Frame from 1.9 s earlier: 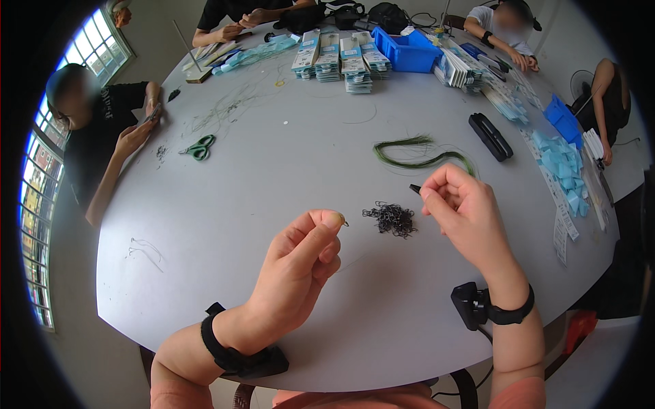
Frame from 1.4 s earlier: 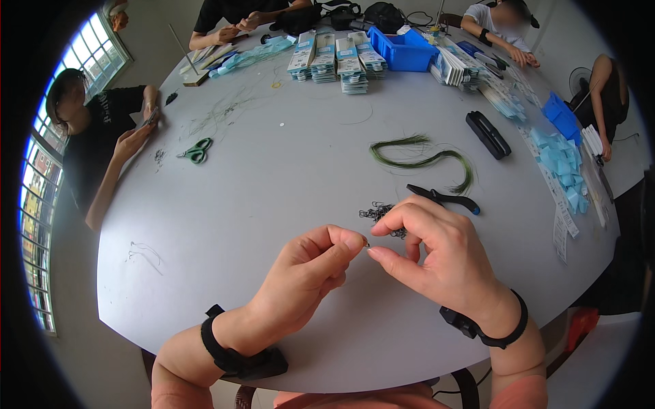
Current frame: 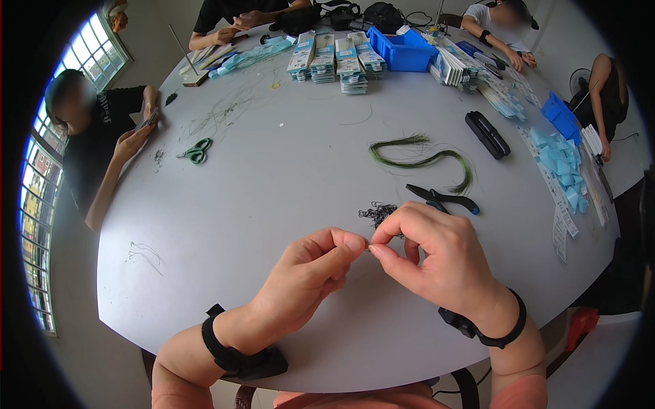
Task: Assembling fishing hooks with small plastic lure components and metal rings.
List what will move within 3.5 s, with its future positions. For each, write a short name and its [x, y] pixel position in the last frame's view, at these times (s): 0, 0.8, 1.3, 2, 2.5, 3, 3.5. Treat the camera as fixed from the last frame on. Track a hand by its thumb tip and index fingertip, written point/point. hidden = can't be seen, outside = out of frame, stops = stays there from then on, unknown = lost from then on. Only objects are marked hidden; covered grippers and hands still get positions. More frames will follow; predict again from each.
left hand: [356, 234]/[363, 249] [358, 231]/[364, 245] [358, 232]/[363, 245] [363, 239]/[367, 252] [285, 188]/[298, 200] [267, 198]/[262, 189] [249, 193]/[247, 192]
right hand: [381, 248]/[390, 241] [406, 226]/[414, 225] [410, 210]/[407, 207] [429, 205]/[436, 204] [477, 165]/[482, 166] [477, 173]/[482, 174] [483, 173]/[487, 175]

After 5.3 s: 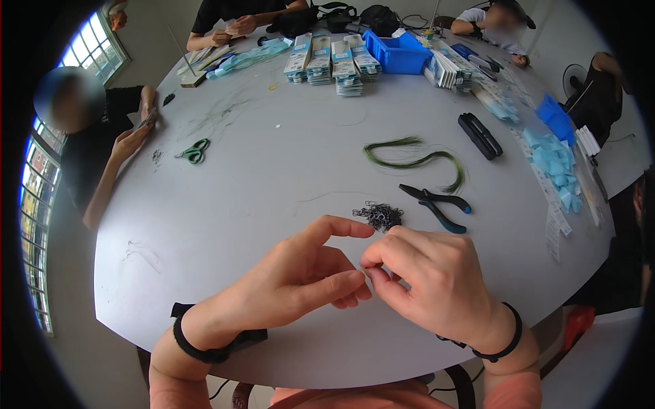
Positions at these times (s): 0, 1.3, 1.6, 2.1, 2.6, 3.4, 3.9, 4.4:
fishing hook with thin green line: hidden [363, 260] [363, 260] [362, 262] [358, 265] [172, 201] [57, 140] [51, 150]
left hand: [361, 275]/[365, 235] [352, 272]/[349, 258] [351, 267]/[347, 259] [349, 267]/[344, 264] [351, 263]/[346, 265] [82, 178]/[102, 139] [68, 184]/[84, 128] [66, 171]/[78, 187]
right hand: [381, 264]/[382, 262] [373, 260]/[383, 256] [373, 259]/[382, 255] [376, 263]/[383, 260] [384, 268]/[378, 261] [401, 231]/[393, 211] [393, 213]/[388, 206] [403, 204]/[392, 199]

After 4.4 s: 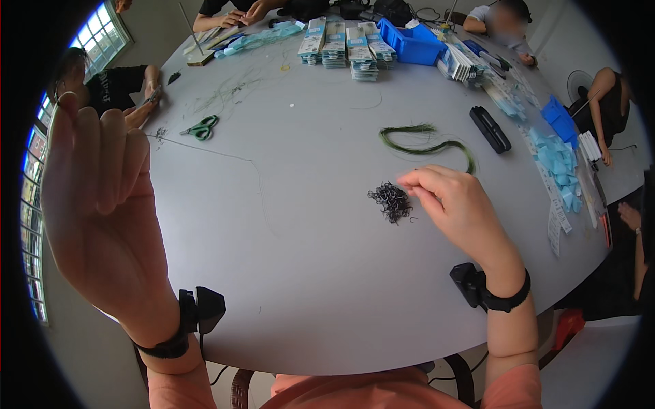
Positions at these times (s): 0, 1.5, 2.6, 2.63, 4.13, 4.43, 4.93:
fishing hook with thin green line: [57, 100] [84, 95] [92, 91] [94, 91] [104, 82] [97, 80] [79, 81]
clump of black fishing hooks: [392, 201] [382, 192] stops
left hand: [70, 128]/[83, 143] [87, 134]/[114, 98] [91, 141]/[122, 96] [91, 140]/[123, 95] [95, 133]/[130, 94] [88, 132]/[120, 92] [73, 142]/[103, 90]
right hand: [419, 189]/[409, 183] [400, 182]/[395, 173] [412, 187]/[390, 177] [412, 188]/[391, 178] [422, 185]/[407, 160] [414, 188]/[398, 158] [399, 181]/[378, 151]

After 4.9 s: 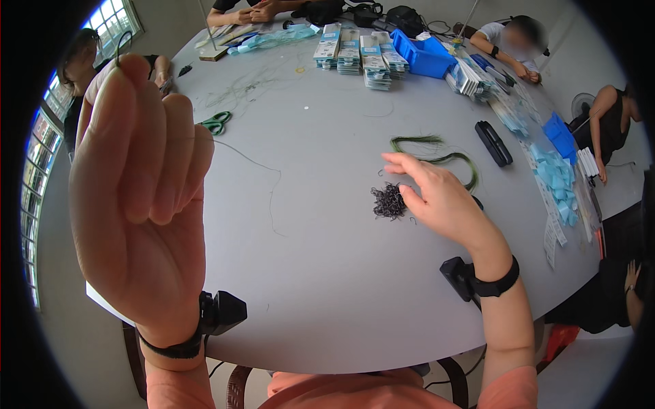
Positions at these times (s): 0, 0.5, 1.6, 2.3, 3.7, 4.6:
fishing hook with thin green line: [123, 45] [107, 55] [141, 62] [140, 62] [131, 61] hidden
left hand: [104, 113]/[152, 61] [100, 132]/[144, 66] [137, 113]/[182, 78] [130, 126]/[182, 68] [125, 115]/[169, 70] [136, 119]/[171, 89]
right hand: [408, 188]/[389, 159] [433, 202]/[417, 187] [402, 207]/[399, 196] [415, 181]/[410, 177] [418, 189]/[398, 166] [413, 188]/[408, 184]

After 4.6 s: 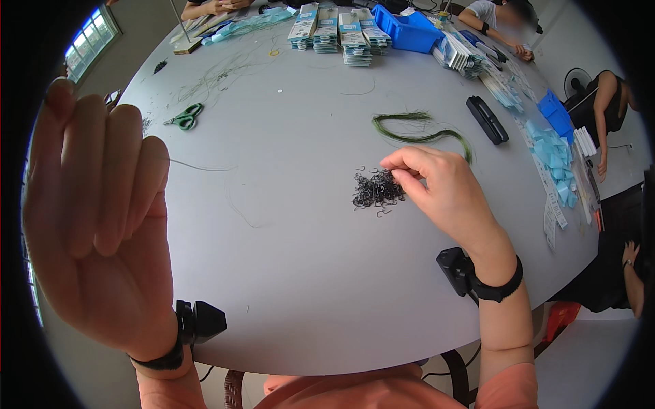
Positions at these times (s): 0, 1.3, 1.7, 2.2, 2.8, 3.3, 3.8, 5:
fishing hook with thin green line: hidden hidden [311, 175] [384, 205] [383, 205] [384, 209] [383, 208] [380, 205]
left hand: [52, 146]/[76, 104] [78, 136]/[98, 80] [281, 189]/[272, 184] [378, 207]/[369, 206] [375, 208]/[367, 206] [376, 209]/[369, 208] [376, 207]/[369, 208] [371, 204]/[363, 206]
right hand: [399, 170]/[393, 165] [403, 179]/[377, 158] [424, 166]/[402, 140] [403, 214]/[412, 191] [403, 210]/[409, 202] [400, 207]/[408, 204] [399, 207]/[409, 202] [400, 206]/[413, 204]

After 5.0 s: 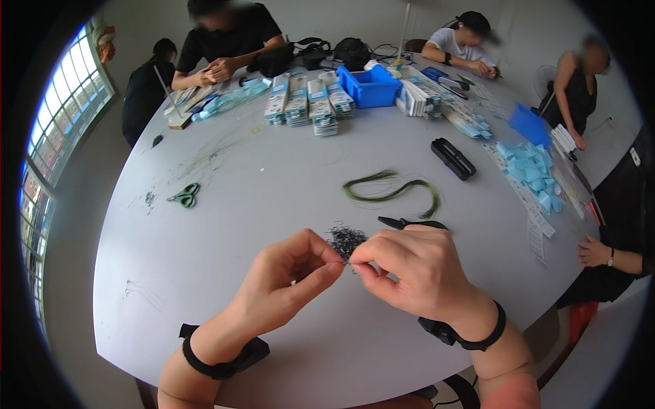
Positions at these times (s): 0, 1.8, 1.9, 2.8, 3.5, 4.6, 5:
fishing hook with thin green line: [348, 264] [317, 262] [317, 262] hidden hidden hidden hidden
black oblong plastic cover: [453, 158] [439, 156] [433, 154] hidden hidden hidden hidden
left hand: [337, 265]/[333, 267] [298, 255]/[301, 227] [298, 253]/[301, 220] [250, 327]/[134, 308] [225, 309]/[78, 213] unknown
right hand: [362, 263]/[368, 261] [446, 180]/[463, 163] [443, 180]/[459, 162] [371, 346]/[386, 274] [348, 330]/[364, 251] [342, 265]/[350, 151] [331, 204]/[337, 92]

